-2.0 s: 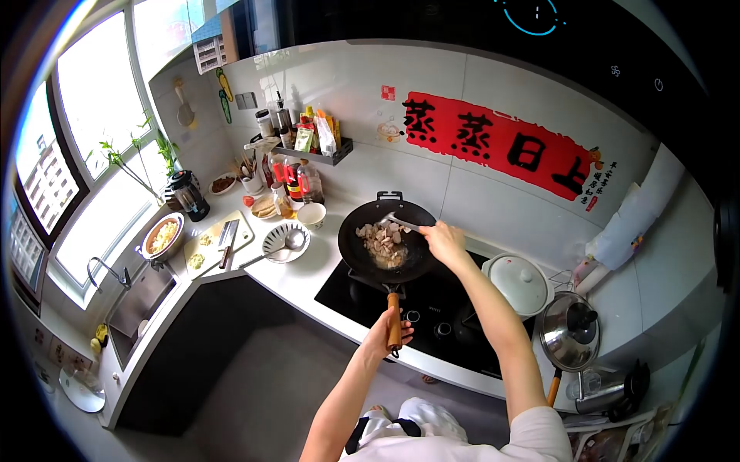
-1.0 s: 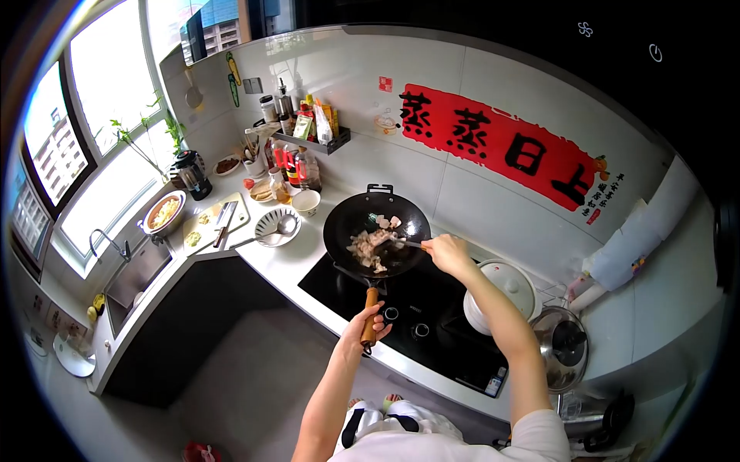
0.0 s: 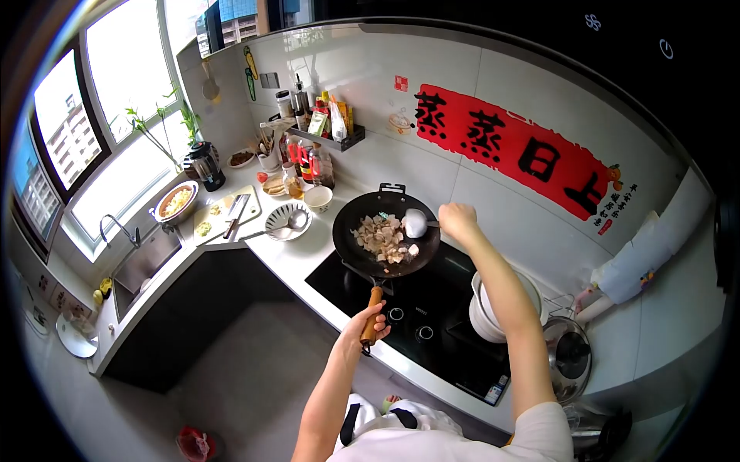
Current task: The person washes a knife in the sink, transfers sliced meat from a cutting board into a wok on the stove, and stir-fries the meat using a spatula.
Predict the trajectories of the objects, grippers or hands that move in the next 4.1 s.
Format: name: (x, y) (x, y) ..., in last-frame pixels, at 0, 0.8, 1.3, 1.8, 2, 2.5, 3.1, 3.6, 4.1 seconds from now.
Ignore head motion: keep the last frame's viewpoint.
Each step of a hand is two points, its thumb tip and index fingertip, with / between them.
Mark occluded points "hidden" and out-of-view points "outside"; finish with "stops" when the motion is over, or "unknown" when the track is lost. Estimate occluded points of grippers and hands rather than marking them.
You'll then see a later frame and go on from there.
metal spatula with wooden handle: (429, 224) (407, 243) (419, 247) (416, 246) (434, 251) (432, 224) (387, 227) (431, 254) (399, 250)
sliced meat: (382, 237) (387, 250) (387, 243) (389, 252) (395, 250) (377, 236) (371, 239) (396, 248) (381, 238)
right hand: (447, 219)/(446, 221) (436, 245)/(426, 244) (440, 252)/(437, 252) (437, 252)/(437, 253) (458, 254)/(452, 252) (448, 222)/(448, 225) (406, 237)/(404, 229) (457, 253)/(454, 256) (427, 259)/(416, 256)

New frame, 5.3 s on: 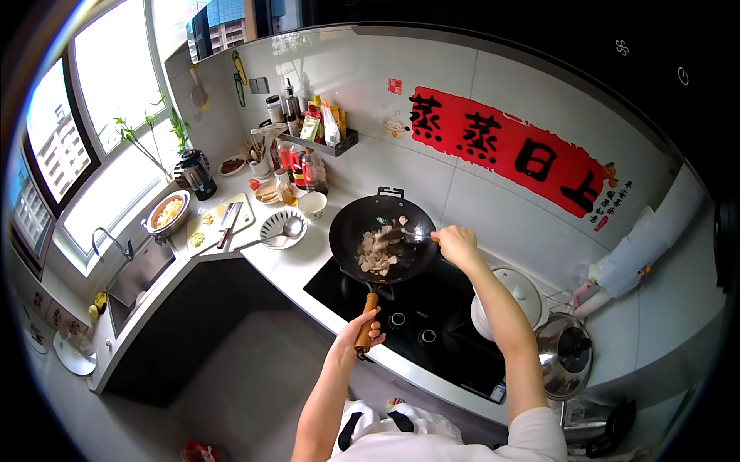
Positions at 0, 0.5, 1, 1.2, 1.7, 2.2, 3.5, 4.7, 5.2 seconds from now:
metal spatula with wooden handle: (420, 236) (396, 221) (421, 256) (432, 260) (402, 258) (406, 244) (416, 233) (429, 253) (418, 255)
sliced meat: (377, 251) (375, 249) (391, 252) (395, 251) (389, 245) (382, 238) (386, 253) (385, 257) (380, 251)
left hand: (374, 312)/(378, 308) (374, 311)/(379, 309) (375, 311)/(380, 308) (375, 311)/(379, 308) (374, 312)/(379, 308) (375, 312)/(380, 308) (376, 312)/(380, 308) (377, 312)/(382, 307) (358, 309)/(381, 307)
right hand: (440, 238)/(441, 242) (414, 217)/(415, 218) (458, 259)/(446, 257) (460, 266)/(455, 264) (425, 266)/(419, 261) (425, 260)/(419, 253) (437, 244)/(430, 239) (452, 267)/(447, 260) (441, 267)/(435, 263)

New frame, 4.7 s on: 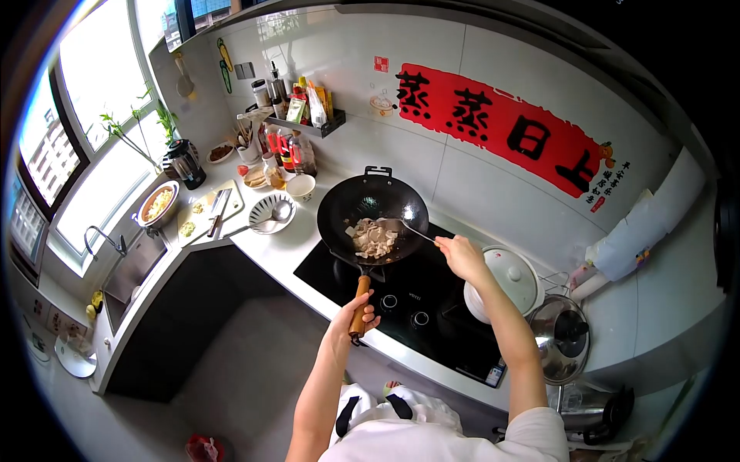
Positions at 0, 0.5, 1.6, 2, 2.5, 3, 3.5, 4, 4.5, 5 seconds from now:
metal spatula with wooden handle: (419, 233) (408, 235) (406, 213) (409, 232) (402, 220) (413, 235) (423, 203) (371, 215) (439, 229) (390, 209)
sliced meat: (373, 238) (368, 232) (372, 226) (372, 230) (372, 227) (369, 228) (368, 229) (362, 233) (385, 235) (363, 222)
left hand: (366, 295)/(372, 290) (347, 292)/(371, 290) (354, 294)/(369, 294) stops
right hand: (443, 248)/(438, 240) (432, 247)/(425, 243) (430, 227)/(422, 223) (435, 238)/(427, 235) (421, 234)/(416, 230) (438, 239)/(433, 239) (438, 197)/(438, 202) (394, 222)/(389, 214) (478, 231)/(468, 226) (410, 222)/(406, 216)

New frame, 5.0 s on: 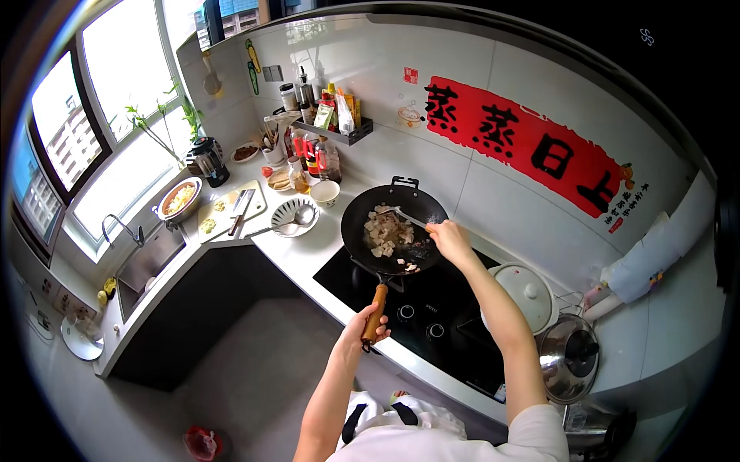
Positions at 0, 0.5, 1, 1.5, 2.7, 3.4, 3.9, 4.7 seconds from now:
metal spatula with wooden handle: (414, 221) (434, 240) (445, 239) (440, 226) (446, 232) (429, 234) (417, 220) (440, 242)
sliced meat: (387, 232) (405, 243) (397, 239) (391, 233) (402, 245) (386, 236) (383, 237) (410, 247)
right hand: (433, 235)/(429, 229) (456, 247)/(454, 246) (473, 246)/(466, 241) (457, 225)/(457, 227) (476, 232)/(469, 230) (448, 234)/(447, 234) (432, 218)/(440, 215) (463, 246)/(458, 246)

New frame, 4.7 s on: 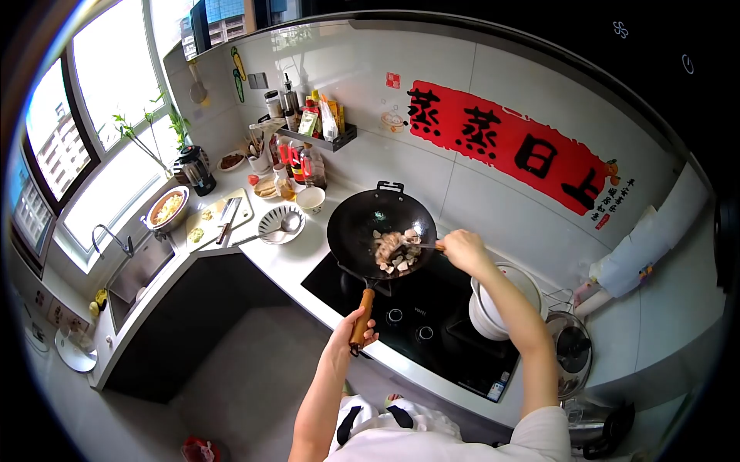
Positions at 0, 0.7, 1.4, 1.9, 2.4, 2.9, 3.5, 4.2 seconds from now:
metal spatula with wooden handle: (425, 245) (442, 248) (408, 226) (405, 245) (419, 247) (419, 253) (423, 249) (395, 259)
sliced meat: (395, 251) (392, 250) (374, 244) (388, 258) (382, 245) (377, 243) (379, 243) (367, 236)
right hand: (448, 248)/(443, 248) (470, 247)/(467, 246) (422, 218)/(428, 219) (438, 246)/(428, 244) (442, 253)/(436, 251) (444, 267)/(437, 259) (448, 271)/(442, 261) (409, 282)/(409, 271)

